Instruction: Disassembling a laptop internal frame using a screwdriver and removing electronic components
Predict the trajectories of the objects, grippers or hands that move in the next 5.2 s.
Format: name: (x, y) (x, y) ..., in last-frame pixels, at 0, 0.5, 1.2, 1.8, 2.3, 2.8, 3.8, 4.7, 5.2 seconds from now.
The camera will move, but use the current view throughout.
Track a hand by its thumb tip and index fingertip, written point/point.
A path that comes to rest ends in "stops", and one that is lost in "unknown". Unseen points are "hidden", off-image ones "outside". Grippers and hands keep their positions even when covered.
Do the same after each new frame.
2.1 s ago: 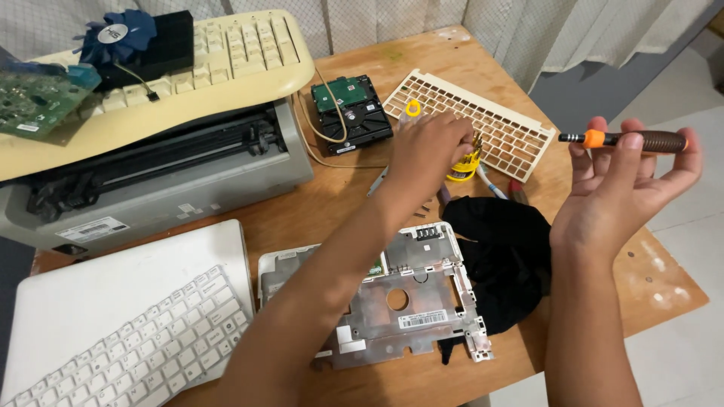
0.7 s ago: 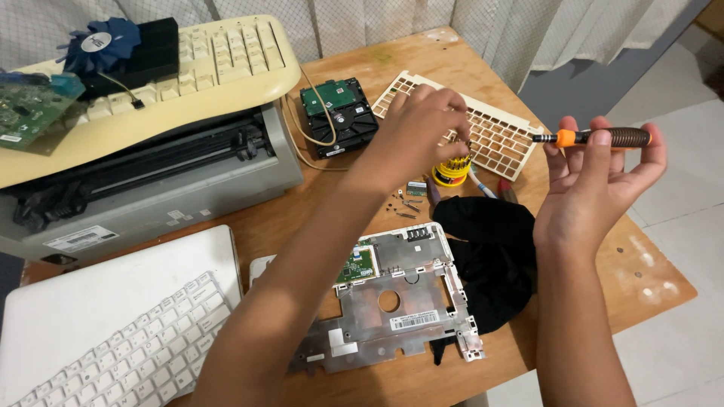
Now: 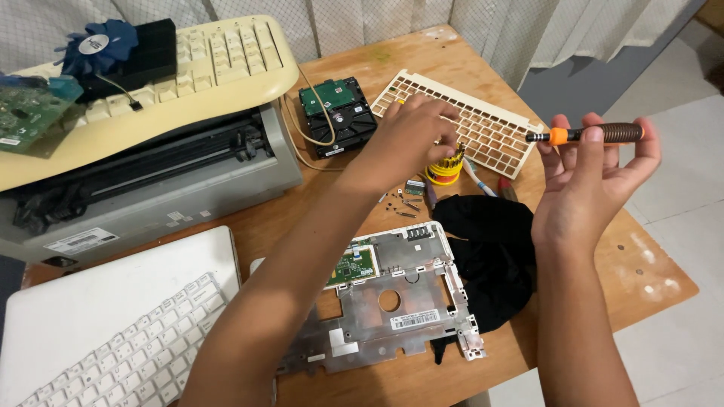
orange and black screwdriver: (586, 135) (583, 135) (552, 132) (498, 147) (395, 196) (393, 196) (402, 190) (384, 195) (391, 201)
small metal screwdriver bit: hidden hidden (484, 123) (454, 163) (367, 238) (365, 237) (366, 227) (344, 230) (343, 229)
left hand: (449, 153)/(451, 154) (462, 139)/(460, 137) (471, 119)/(471, 120) (460, 182)/(447, 166) (336, 298)/(343, 262) (333, 293)/(343, 263) (336, 255)/(344, 222) (345, 238)/(344, 232) (336, 231)/(347, 246)
right hand: (596, 128)/(639, 126) (591, 130)/(633, 125) (564, 132)/(598, 133) (508, 142)/(536, 137) (385, 200)/(418, 166) (384, 200)/(415, 166) (402, 186)/(428, 168) (371, 220)/(406, 176) (377, 215)/(415, 184)

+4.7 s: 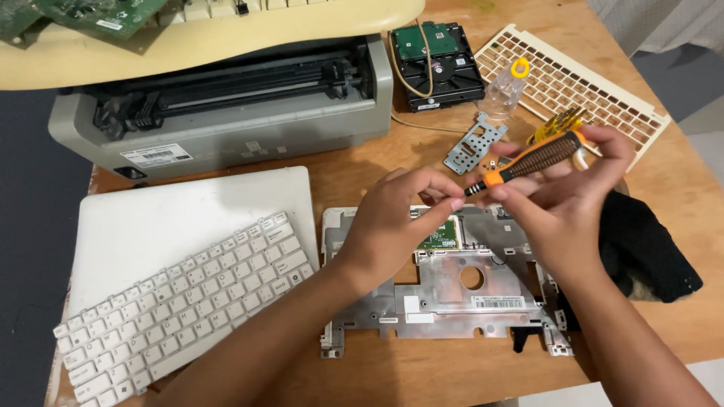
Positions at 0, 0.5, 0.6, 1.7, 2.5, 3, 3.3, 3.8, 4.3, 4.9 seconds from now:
orange and black screwdriver: (525, 164) (535, 173) (536, 183) (491, 166) (487, 168) (484, 172) (482, 177) (575, 151) outside outside
small metal screwdriver bit: (462, 196) (462, 194) (462, 189) (456, 207) (455, 207) (454, 207) (453, 208) (488, 179) (654, 114) hidden
left hand: (460, 204)/(456, 198) (454, 195)/(458, 214) (456, 189)/(461, 204) (433, 232)/(433, 208) (432, 234)/(434, 208) (432, 234)/(436, 207) (431, 233)/(434, 208) (497, 191)/(489, 189) (648, 123)/(622, 131) (569, 132)/(567, 125)
right hand: (495, 190)/(569, 146) (505, 185)/(582, 158) (504, 195)/(577, 171) (473, 187)/(516, 142) (475, 190)/(517, 150) (481, 194)/(510, 148) (486, 195)/(501, 155) (556, 169)/(633, 133) outside outside

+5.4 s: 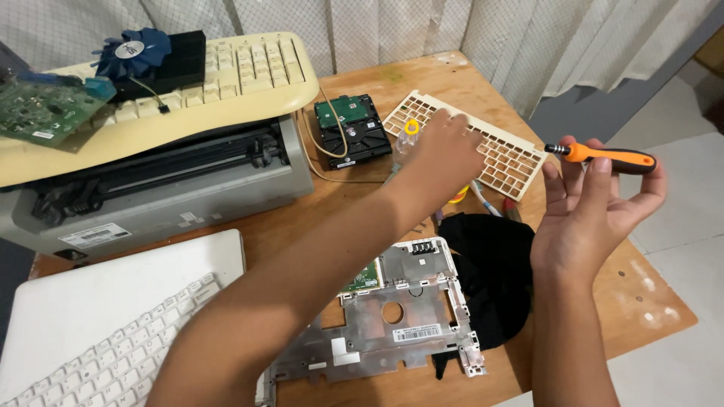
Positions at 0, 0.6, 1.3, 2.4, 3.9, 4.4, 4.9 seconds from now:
orange and black screwdriver: (602, 157) (588, 154) (584, 153) stops
left hand: (459, 167)/(465, 169) (465, 168)/(464, 164) (472, 172)/(467, 175) (475, 155)/(465, 165) (465, 165)/(477, 170) (478, 155)/(483, 149) (469, 171)/(472, 154)
right hand: (605, 159)/(648, 161) (589, 156)/(630, 156) (585, 155)/(625, 156) stops

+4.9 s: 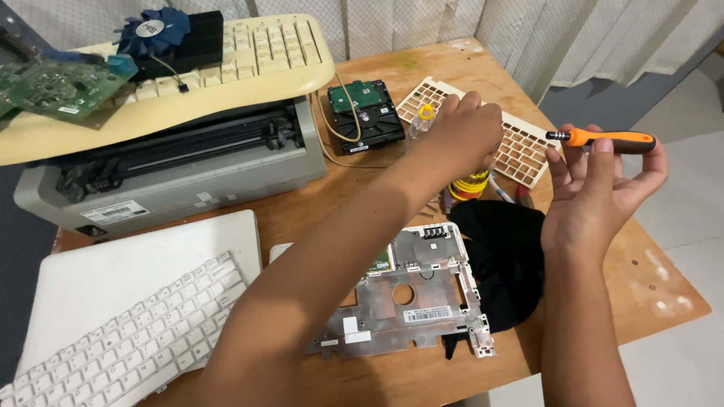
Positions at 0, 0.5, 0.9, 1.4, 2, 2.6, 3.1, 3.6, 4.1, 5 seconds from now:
orange and black screwdriver: (602, 140) (600, 141) (599, 140) (600, 140) (599, 141) (595, 143) (589, 141) (588, 142) (590, 142) (575, 141)
left hand: (482, 160)/(486, 143) (469, 165)/(492, 145) (479, 162)/(499, 144) (469, 175)/(477, 172) (470, 159)/(478, 167) (447, 178)/(475, 179) (456, 177)/(464, 178) (469, 182)/(466, 157) (460, 174)/(459, 168) (470, 138)/(467, 136)
right hand: (605, 140)/(644, 141) (603, 140)/(642, 143) (604, 139)/(642, 142) (604, 140)/(642, 142) (601, 141)/(641, 142) (599, 142)/(636, 143) (592, 142)/(631, 142) (592, 143)/(628, 144) (594, 143)/(630, 142) (575, 142)/(623, 138)

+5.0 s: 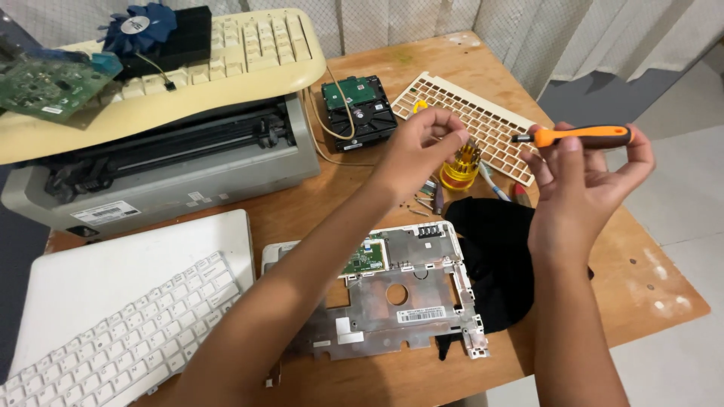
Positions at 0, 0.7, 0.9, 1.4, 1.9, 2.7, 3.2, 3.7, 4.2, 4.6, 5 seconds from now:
orange and black screwdriver: (572, 137) (533, 146) (547, 145) (537, 145) (447, 180) (405, 194) (393, 200) (400, 201) (394, 203) stops
small metal screwdriver bit: (468, 137) (473, 133) (482, 131) (476, 137) (433, 179) (379, 232) (373, 233) (379, 234) (373, 235) (369, 235) (376, 233)
left hand: (465, 134)/(462, 132) (468, 128)/(467, 127) (469, 128)/(467, 126) (465, 138)/(462, 135) (386, 195)/(388, 214) (360, 329)/(364, 270) stops
right hand: (572, 138)/(622, 133) (538, 147)/(577, 151) (551, 146)/(587, 150) (539, 147)/(577, 145) (446, 183)/(461, 168) (400, 206)/(425, 172) (386, 223)/(405, 181) (400, 222)/(421, 181) (396, 222)/(410, 183) (401, 222)/(407, 185) (383, 220)/(405, 175)

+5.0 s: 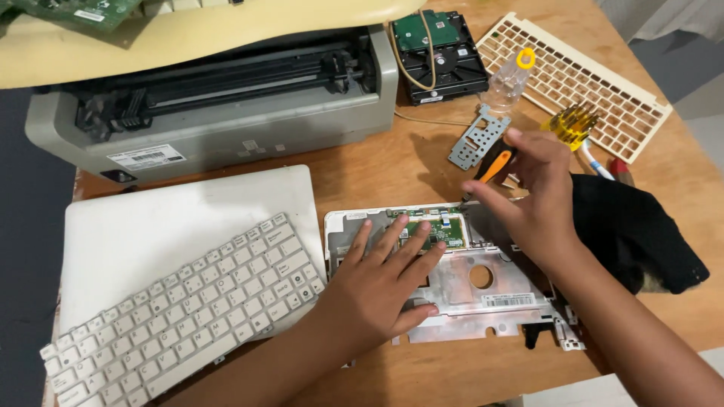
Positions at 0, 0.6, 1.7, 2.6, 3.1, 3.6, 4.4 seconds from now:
right hand: (469, 187)/(515, 137) (480, 195)/(518, 146) (490, 195)/(514, 146) (491, 180)/(529, 142) (492, 182)/(534, 143) (487, 184)/(523, 145) (477, 192)/(512, 146)

